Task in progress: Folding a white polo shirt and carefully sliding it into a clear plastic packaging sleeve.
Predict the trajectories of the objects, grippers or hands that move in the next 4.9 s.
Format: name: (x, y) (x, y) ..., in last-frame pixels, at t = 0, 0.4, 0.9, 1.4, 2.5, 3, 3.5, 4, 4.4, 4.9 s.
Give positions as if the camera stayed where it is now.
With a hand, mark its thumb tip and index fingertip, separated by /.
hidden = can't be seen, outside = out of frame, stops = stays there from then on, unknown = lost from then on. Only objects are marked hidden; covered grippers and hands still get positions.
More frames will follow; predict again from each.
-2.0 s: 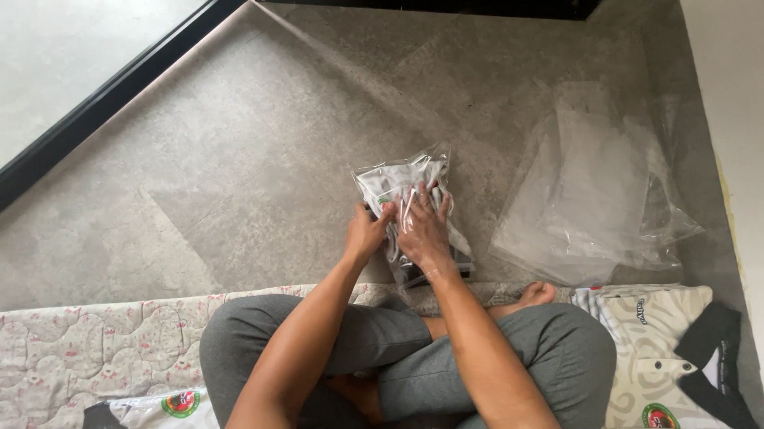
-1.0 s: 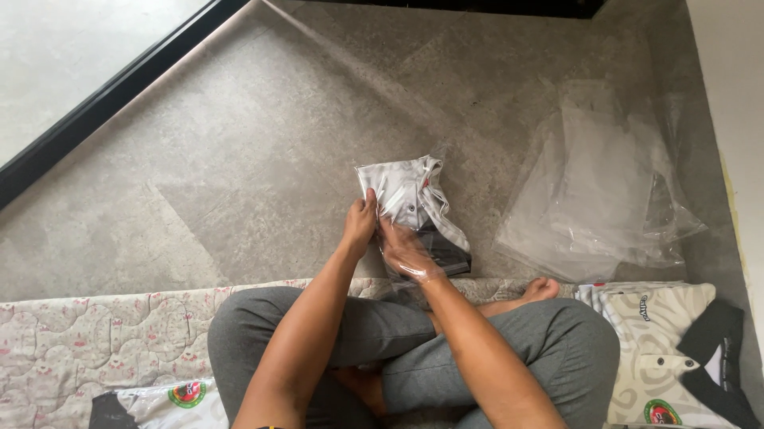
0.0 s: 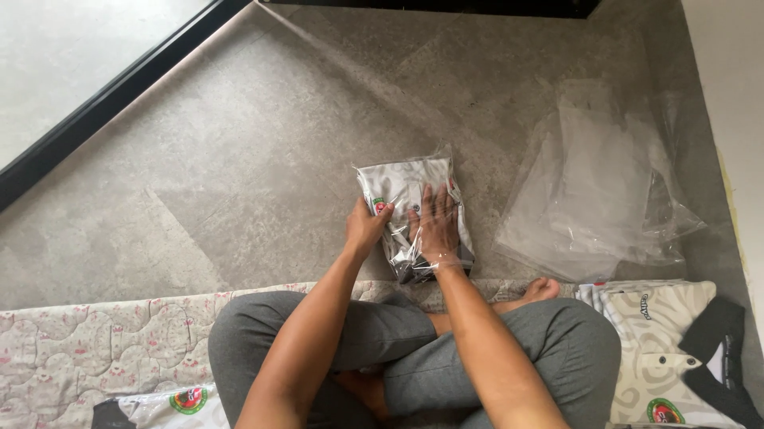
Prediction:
left hand: (393, 206)/(374, 209) (387, 201)/(370, 199) (393, 204)/(377, 197) (390, 203)/(368, 202) (386, 220)/(366, 200) (377, 218)/(357, 205) (380, 223)/(354, 220) (367, 227)/(349, 223) (386, 250)/(356, 224) (369, 248)/(348, 223)
right hand: (410, 210)/(427, 187) (408, 209)/(432, 183) (408, 206)/(431, 180) (409, 206)/(427, 178) (419, 237)/(422, 206) (408, 278)/(423, 236) (386, 284)/(389, 258) (383, 290)/(382, 255) (377, 289)/(375, 257) (382, 283)/(376, 243)

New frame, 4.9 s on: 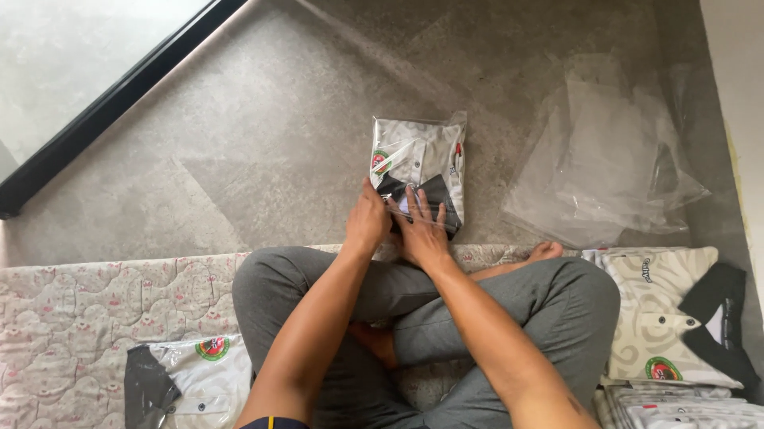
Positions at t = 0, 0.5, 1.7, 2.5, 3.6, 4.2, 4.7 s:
left hand: (384, 205)/(364, 181) (380, 211)/(360, 198) (416, 209)/(414, 204) (392, 235)/(384, 226) (378, 200)/(369, 195) (381, 203)/(368, 197) (382, 201)/(364, 187)
right hand: (396, 240)/(390, 201) (395, 239)/(386, 203) (415, 210)/(440, 180) (416, 249)/(403, 206) (389, 249)/(380, 214) (379, 242)/(383, 193) (386, 237)/(401, 186)

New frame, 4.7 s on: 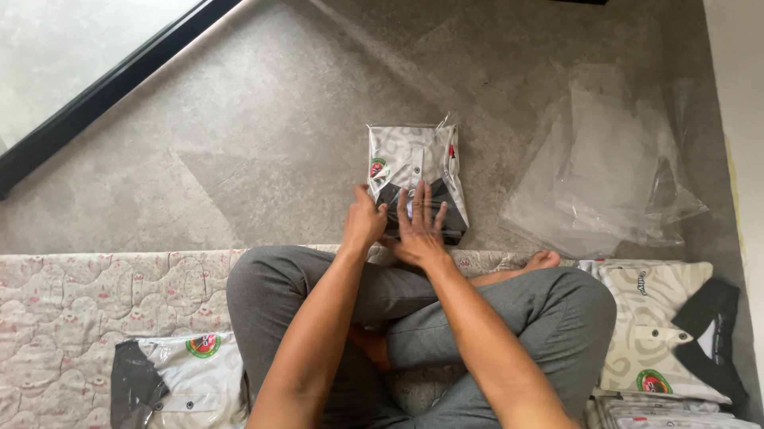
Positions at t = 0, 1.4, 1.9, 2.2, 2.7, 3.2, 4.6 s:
folded white polo shirt in clear plastic sleeve: (415, 182) (418, 179) (413, 173) (412, 170) (408, 166) (411, 165) (411, 186)
left hand: (382, 205)/(364, 190) (407, 204)/(408, 181) (399, 199)/(379, 174) (400, 192)/(384, 169) (400, 190)/(387, 165) (390, 188)/(376, 166) (372, 201)/(358, 196)
right hand: (385, 242)/(402, 191) (418, 177)/(441, 152) (410, 161)/(423, 135) (404, 151)/(432, 130) (396, 149)/(409, 127) (401, 148)/(420, 122) (393, 251)/(388, 203)

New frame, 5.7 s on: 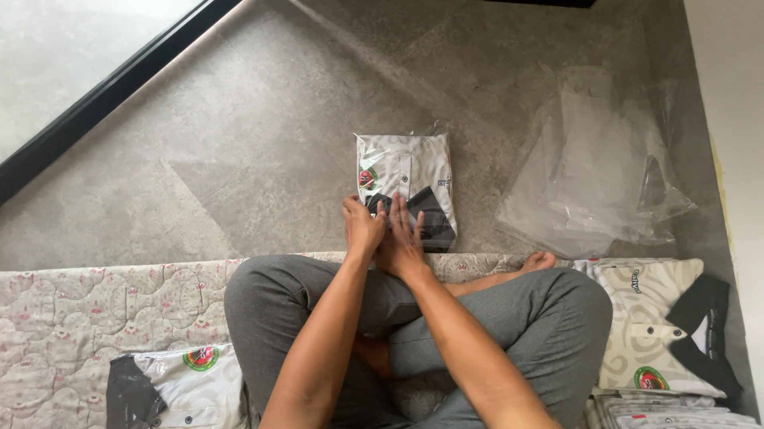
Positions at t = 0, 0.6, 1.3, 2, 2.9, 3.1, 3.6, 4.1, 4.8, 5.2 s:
folded white polo shirt in clear plastic sleeve: (405, 191) (409, 191) (409, 191) (410, 188) (411, 185) (409, 185) (416, 190) (414, 191) (423, 189) (424, 187)
left hand: (384, 208)/(357, 200) (408, 242)/(404, 226) (442, 256)/(453, 227) (455, 234)/(458, 201) (438, 216)/(415, 182) (430, 209)/(394, 181) (438, 223)/(409, 185) (433, 209)/(388, 182) (455, 218)/(437, 182) (466, 216)/(466, 187)
right hand: (374, 254)/(382, 204) (402, 244)/(417, 200) (456, 232)/(462, 219) (465, 233)/(465, 225) (456, 223)/(466, 214) (451, 222)/(460, 213) (452, 219)/(467, 212) (450, 218)/(464, 212) (462, 214)/(475, 203) (465, 215)/(478, 207)

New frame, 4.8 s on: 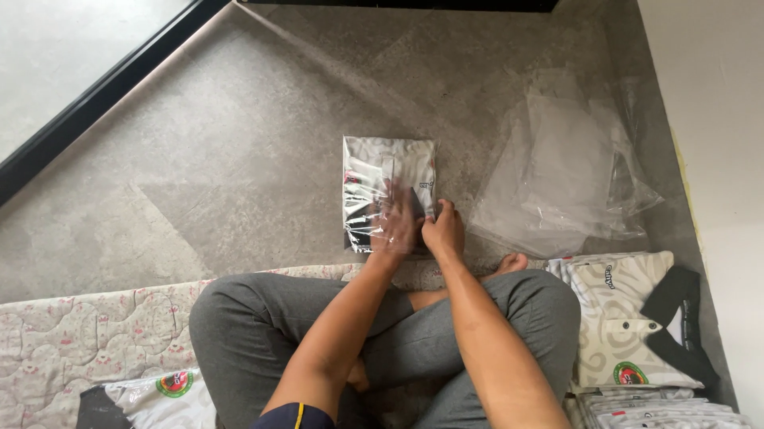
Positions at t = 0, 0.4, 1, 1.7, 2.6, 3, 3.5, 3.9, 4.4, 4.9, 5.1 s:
folded white polo shirt in clear plastic sleeve: (389, 194) (391, 193) (393, 192) (405, 195) (407, 185) (409, 183) (411, 178) (403, 170) (404, 181) (401, 189) (403, 192)
left hand: (423, 221)/(403, 187) (433, 219)/(432, 189) (424, 200)/(405, 167) (433, 216)/(427, 183) (428, 211)/(423, 187) (429, 211)/(428, 184) (436, 204)/(425, 176) (417, 185)/(413, 155) (414, 186)/(385, 158) (417, 198)/(384, 167) (443, 225)/(439, 196)
right hand: (429, 217)/(443, 204) (433, 218)/(447, 209) (432, 211)/(443, 210) (439, 204)/(457, 199) (363, 163)/(366, 161) (361, 161)/(366, 159) (361, 160)/(366, 156) (377, 136)/(375, 123) (413, 178)/(435, 166) (447, 210)/(449, 204) (465, 214)/(461, 212)

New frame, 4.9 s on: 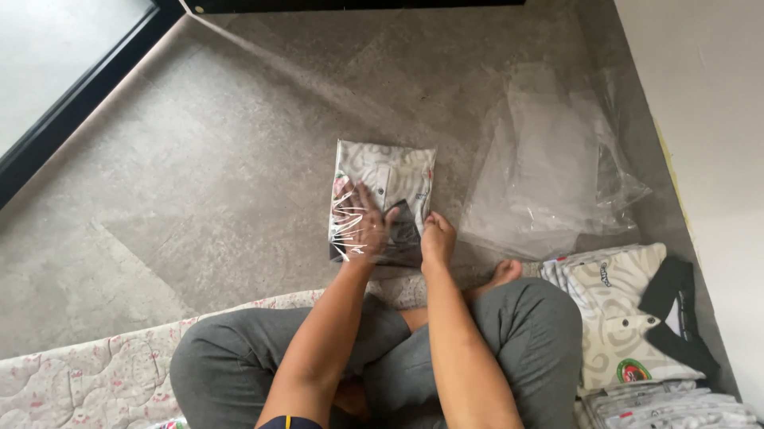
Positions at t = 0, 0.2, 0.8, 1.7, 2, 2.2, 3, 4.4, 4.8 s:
folded white polo shirt in clear plastic sleeve: (382, 203) (385, 206) (387, 206) (396, 178) (396, 177) (399, 177) (396, 185) (383, 191) (380, 203)
left hand: (399, 212)/(362, 183) (428, 239)/(422, 208) (431, 230)/(424, 200) (440, 171)/(434, 149) (443, 163)/(438, 134) (446, 160)/(447, 138) (434, 228)/(440, 201) (340, 215)/(333, 213) (338, 218)/(322, 216)
right hand: (431, 220)/(433, 212) (450, 223)/(446, 220) (417, 244)/(441, 243) (425, 227)/(436, 226) (424, 228)/(434, 227) (424, 227)/(433, 227) (428, 230)/(435, 230) (412, 237)/(431, 234) (413, 234)/(434, 228)

